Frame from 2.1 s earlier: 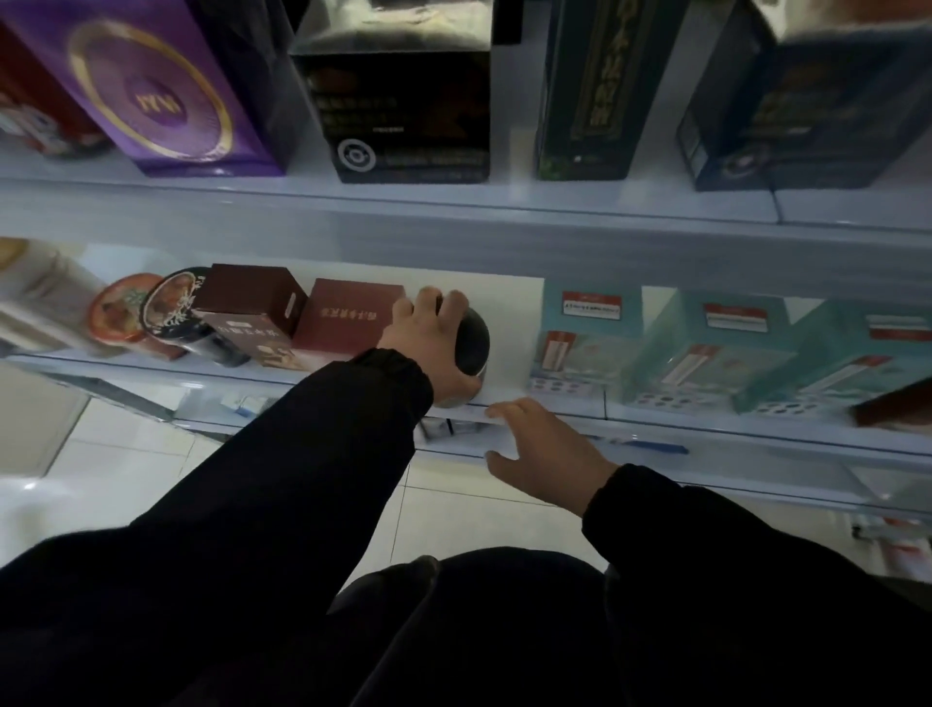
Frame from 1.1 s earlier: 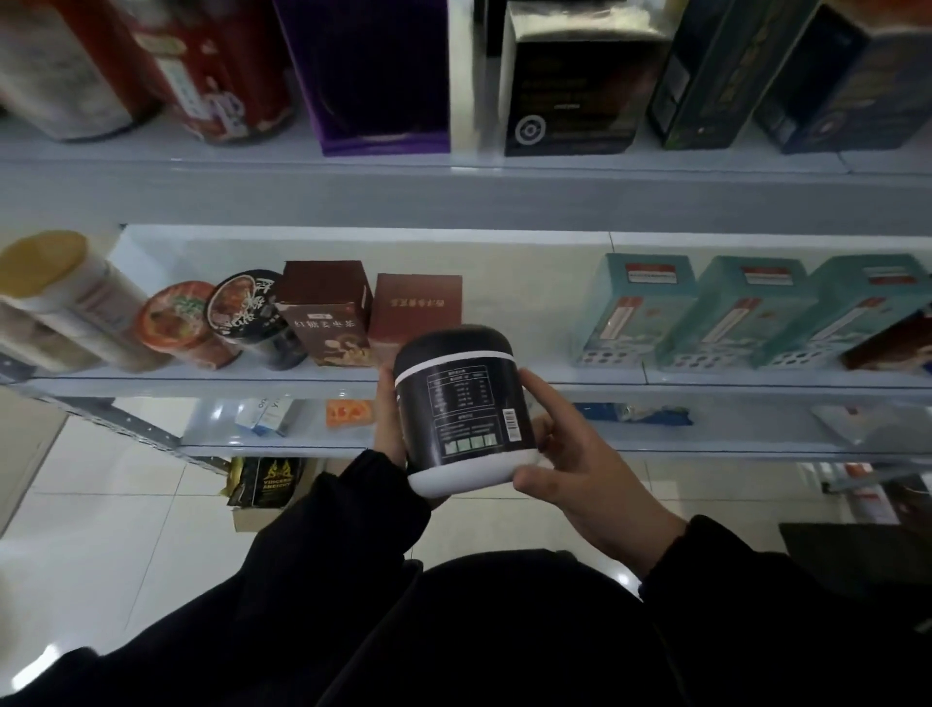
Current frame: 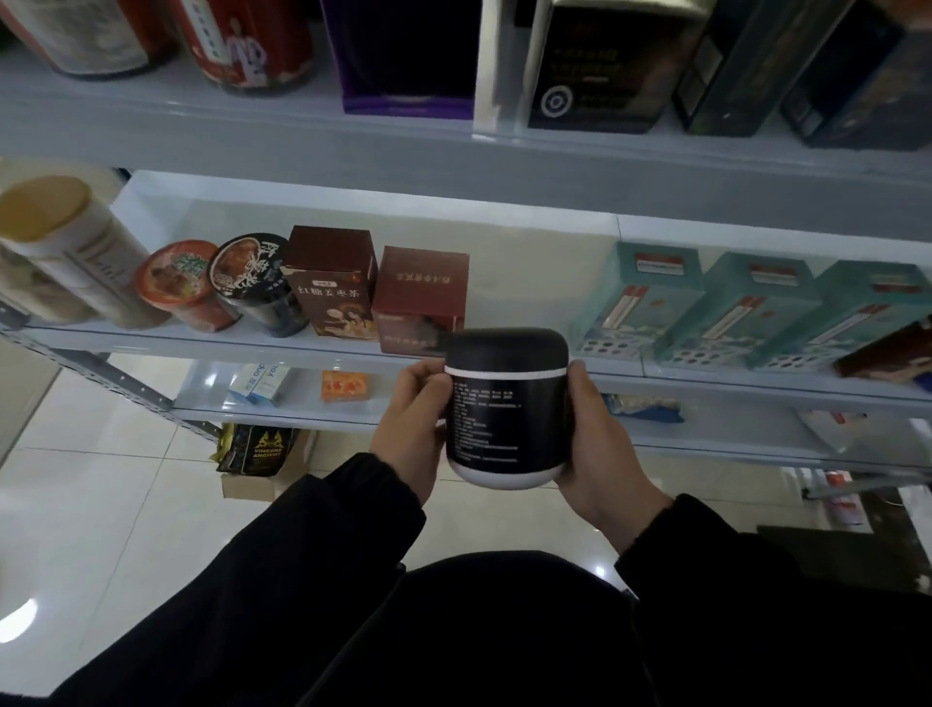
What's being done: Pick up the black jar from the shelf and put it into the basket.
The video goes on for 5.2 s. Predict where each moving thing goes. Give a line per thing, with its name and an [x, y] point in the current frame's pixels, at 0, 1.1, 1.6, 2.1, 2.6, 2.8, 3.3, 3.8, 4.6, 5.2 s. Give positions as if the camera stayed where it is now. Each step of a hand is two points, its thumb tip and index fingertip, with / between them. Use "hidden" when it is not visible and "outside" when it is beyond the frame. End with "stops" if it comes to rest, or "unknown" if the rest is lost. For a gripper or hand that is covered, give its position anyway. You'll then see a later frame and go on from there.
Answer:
black jar: [507, 417] [530, 393] [513, 405] [514, 412] [493, 421] [494, 422] [514, 434] [518, 452] [527, 431] [529, 435]
black jar lid: [507, 350] [592, 390] [580, 397] [581, 407] [607, 386] [611, 385] [613, 394] [592, 421] stops
left hand: [452, 371]/[461, 372] [549, 433]/[495, 322] [528, 431]/[482, 346] [521, 467]/[468, 350] [418, 392]/[506, 419] [426, 391]/[514, 423] [478, 422]/[514, 433] [463, 397]/[536, 463] [526, 420]/[496, 382] [527, 418]/[496, 392]
right hand: [567, 360]/[519, 367] [575, 359]/[538, 377] [563, 365]/[544, 358] [562, 374]/[539, 365] [619, 381]/[585, 328] [625, 379]/[583, 328] [613, 394]/[590, 338] [584, 455]/[568, 361] [579, 406]/[569, 364] [581, 385]/[556, 381]

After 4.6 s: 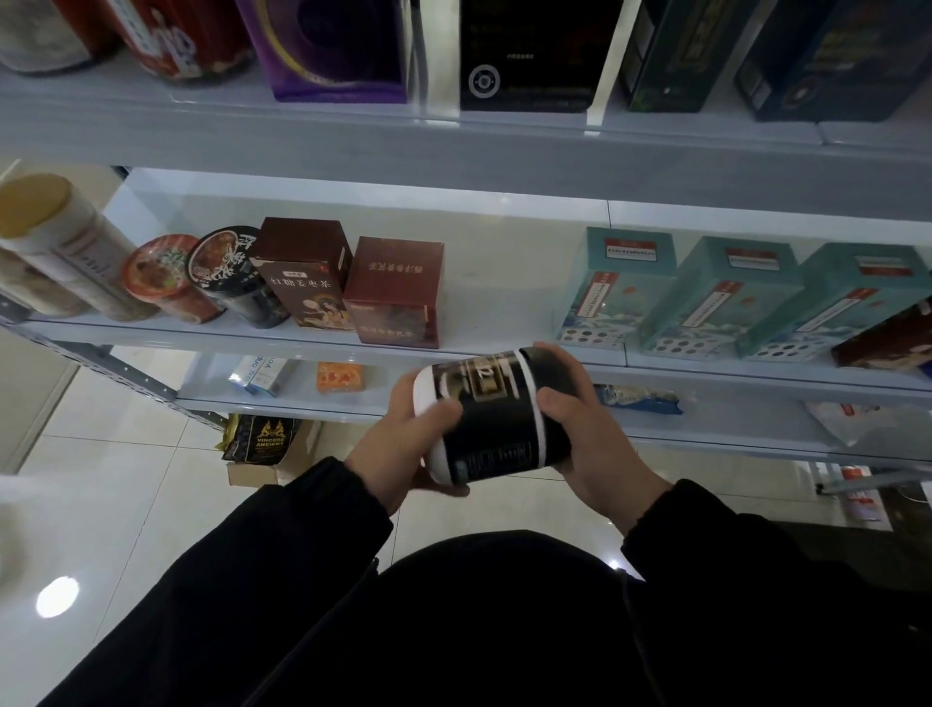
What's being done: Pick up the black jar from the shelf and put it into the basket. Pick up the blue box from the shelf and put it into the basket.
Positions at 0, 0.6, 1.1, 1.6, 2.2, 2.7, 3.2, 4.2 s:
black jar: [485, 418] [491, 423] [531, 405] [522, 363] [505, 320] [500, 307] stops
black jar lid: [552, 402] [551, 408] [566, 369] [523, 344] [506, 296] [501, 287] stops
light blue tea box: [616, 286] [616, 286] [616, 286] [616, 286] [616, 286] [616, 286] [621, 278] [636, 371]
left hand: [472, 407]/[453, 370] [479, 404]/[458, 380] [528, 427]/[511, 353] [506, 353]/[499, 329] [487, 347]/[490, 296] [509, 365]/[509, 289] [627, 300]/[628, 234] [609, 337]/[629, 284]
right hand: [532, 392]/[528, 351] [543, 373]/[521, 369] [587, 356]/[552, 370] [538, 340]/[551, 305] [523, 308]/[525, 279] [546, 368]/[536, 317] [705, 334]/[706, 278] [662, 356]/[666, 334]

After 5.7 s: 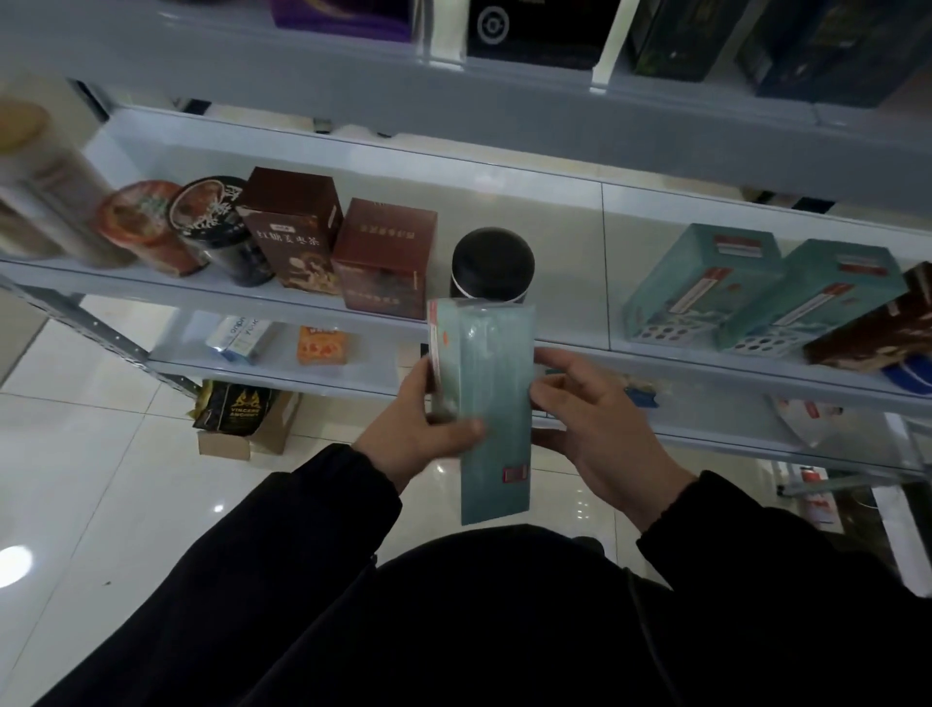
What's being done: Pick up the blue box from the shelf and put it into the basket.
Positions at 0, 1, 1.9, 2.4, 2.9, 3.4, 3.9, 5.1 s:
light blue tea box: [485, 408] [545, 418] [601, 291] [588, 267] stops
light blue tea box: [702, 284] [702, 284] [702, 284] [702, 284] [702, 284] [702, 284] [694, 279] [669, 392]
left hand: [486, 419]/[465, 362] [513, 402]/[518, 385] [522, 335]/[521, 273] [512, 331]/[513, 264] [525, 330]/[528, 265] [624, 372]/[645, 310] [714, 307]/[739, 242] [690, 429]/[696, 367]
right hand: [530, 388]/[518, 358] [575, 405]/[592, 357] [596, 318]/[610, 250] [594, 292]/[607, 236] [608, 292]/[617, 226] [725, 352]/[726, 311] [810, 336]/[816, 285] [740, 366]/[721, 355]

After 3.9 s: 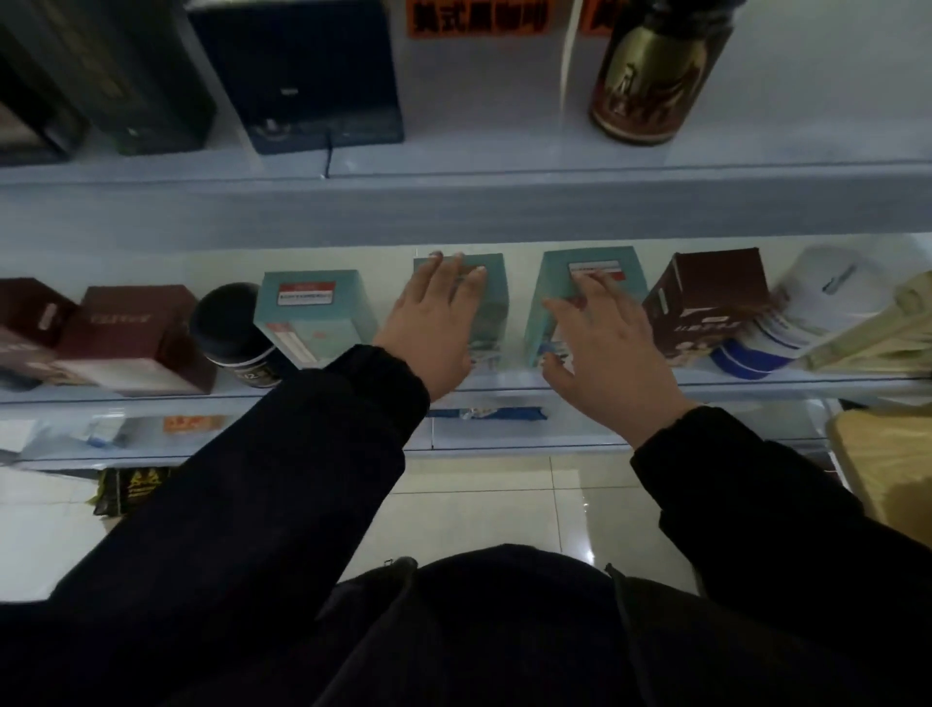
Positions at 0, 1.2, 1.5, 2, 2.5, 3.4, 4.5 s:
light blue tea box: [460, 309] [410, 448] [418, 472] [455, 465] [474, 467] [519, 470] [498, 461]
left hand: [454, 345]/[470, 269] [383, 502]/[373, 435] [393, 521]/[367, 446] [405, 481]/[417, 435] [442, 497]/[452, 459] [517, 501]/[475, 449] [460, 472]/[474, 474]
right hand: [554, 360]/[554, 303] [429, 422]/[436, 406] [456, 479]/[438, 440] [454, 466]/[454, 464] [538, 444]/[525, 453] [556, 463]/[531, 463] [559, 468]/[553, 458]

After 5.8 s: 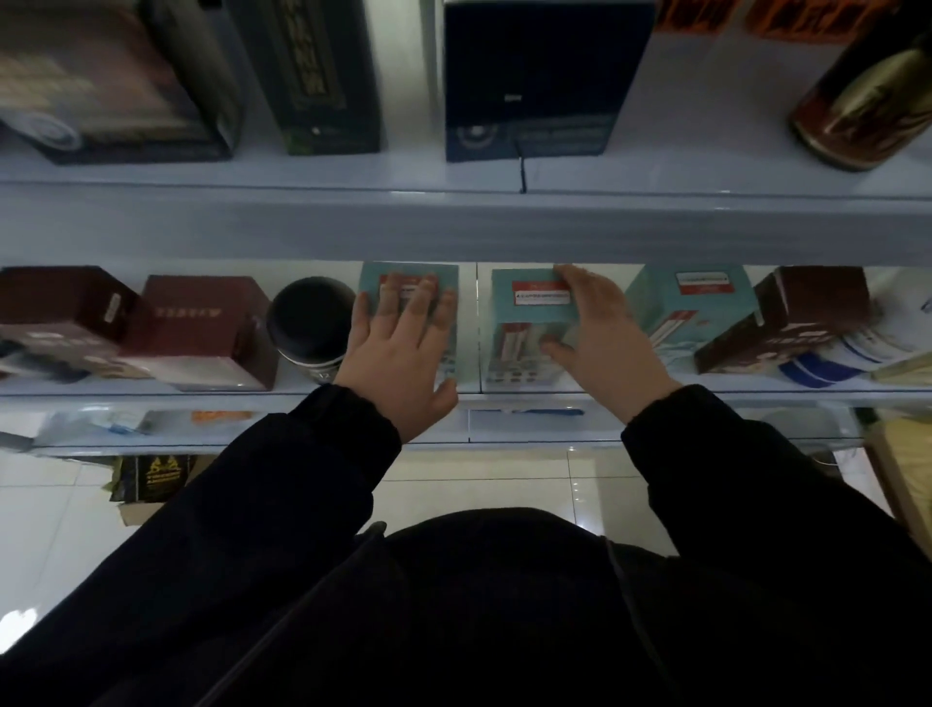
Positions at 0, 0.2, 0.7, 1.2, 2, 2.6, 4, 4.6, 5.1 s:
light blue tea box: [693, 306] [693, 306] [693, 306] [693, 306] [718, 335] [692, 427] [597, 566] [608, 583] [600, 513]
left hand: [455, 373]/[442, 278] [454, 380]/[444, 281] [473, 370]/[481, 279] [643, 361]/[663, 277] [725, 344]/[734, 256] [697, 482]/[680, 408] [639, 640]/[583, 528] [637, 627]/[603, 541] [594, 503]/[601, 498]
right hand: [546, 344]/[557, 273] [546, 337]/[558, 274] [568, 339]/[583, 272] [743, 338]/[743, 296] [777, 386]/[773, 326] [725, 427]/[709, 421] [628, 576]/[621, 534] [632, 557]/[601, 511] [645, 512]/[604, 486]

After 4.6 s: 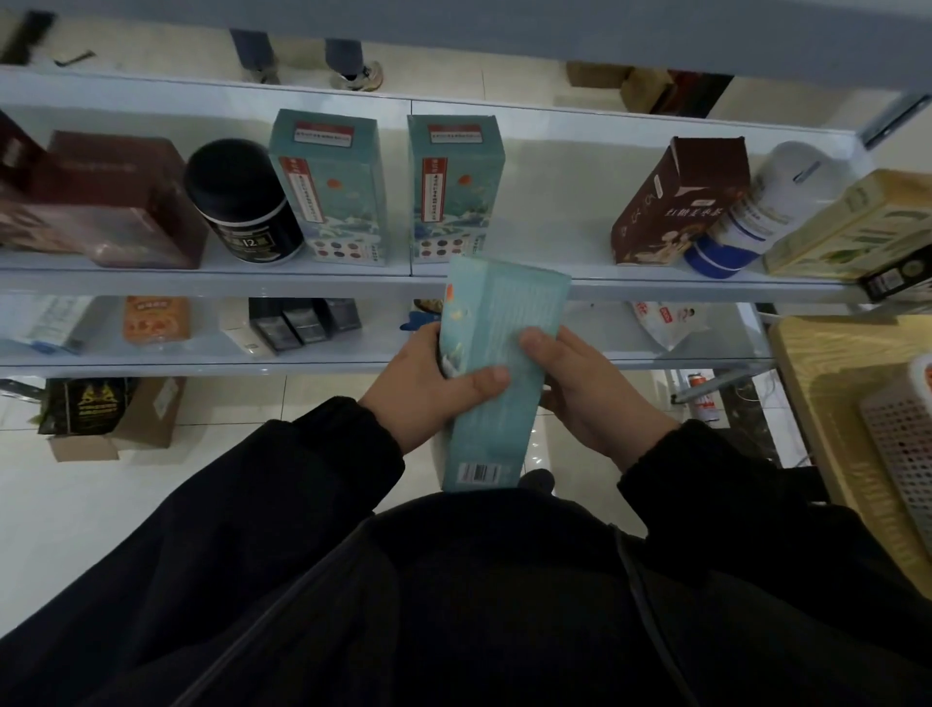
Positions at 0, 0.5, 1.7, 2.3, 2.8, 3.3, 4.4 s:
light blue tea box: [498, 372] [499, 327] [719, 337] outside outside outside outside
left hand: [510, 379]/[496, 338] [482, 293]/[501, 318] [687, 342]/[680, 297] outside outside outside outside
right hand: [514, 336]/[498, 322] [533, 315]/[507, 315] [758, 349]/[763, 330] outside outside outside outside

